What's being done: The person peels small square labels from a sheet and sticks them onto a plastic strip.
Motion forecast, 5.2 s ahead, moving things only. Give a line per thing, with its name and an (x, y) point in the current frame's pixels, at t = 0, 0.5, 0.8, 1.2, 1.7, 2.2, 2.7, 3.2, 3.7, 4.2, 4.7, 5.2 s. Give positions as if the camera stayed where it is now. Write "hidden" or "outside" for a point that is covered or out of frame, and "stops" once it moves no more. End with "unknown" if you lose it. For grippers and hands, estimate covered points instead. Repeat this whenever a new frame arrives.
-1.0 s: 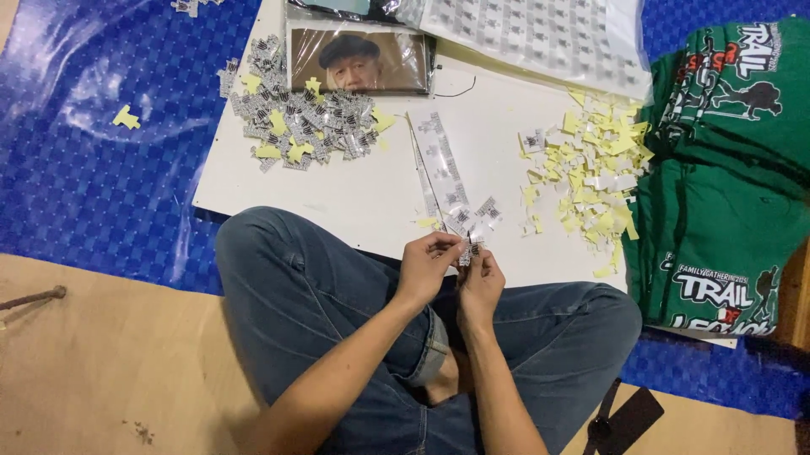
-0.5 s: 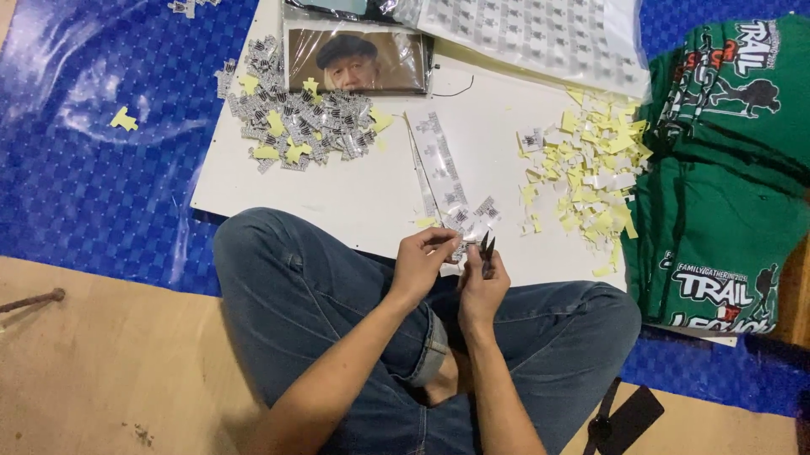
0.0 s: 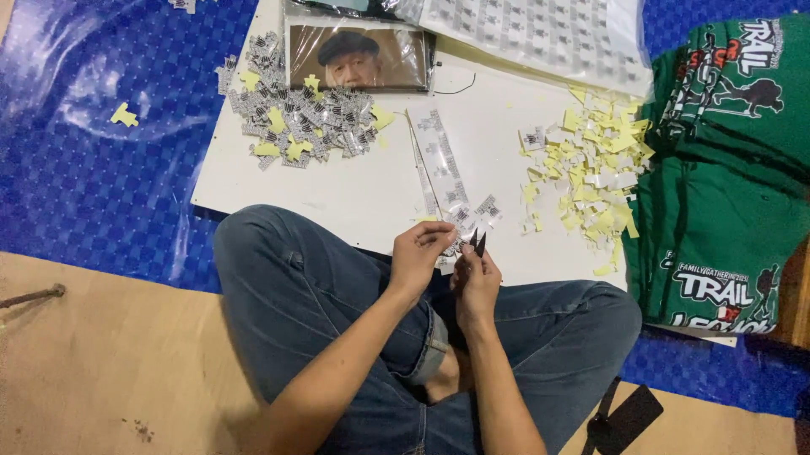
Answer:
small black thread snips: (477, 249) (464, 248) (463, 246) (465, 246) (467, 245) (462, 246) stops

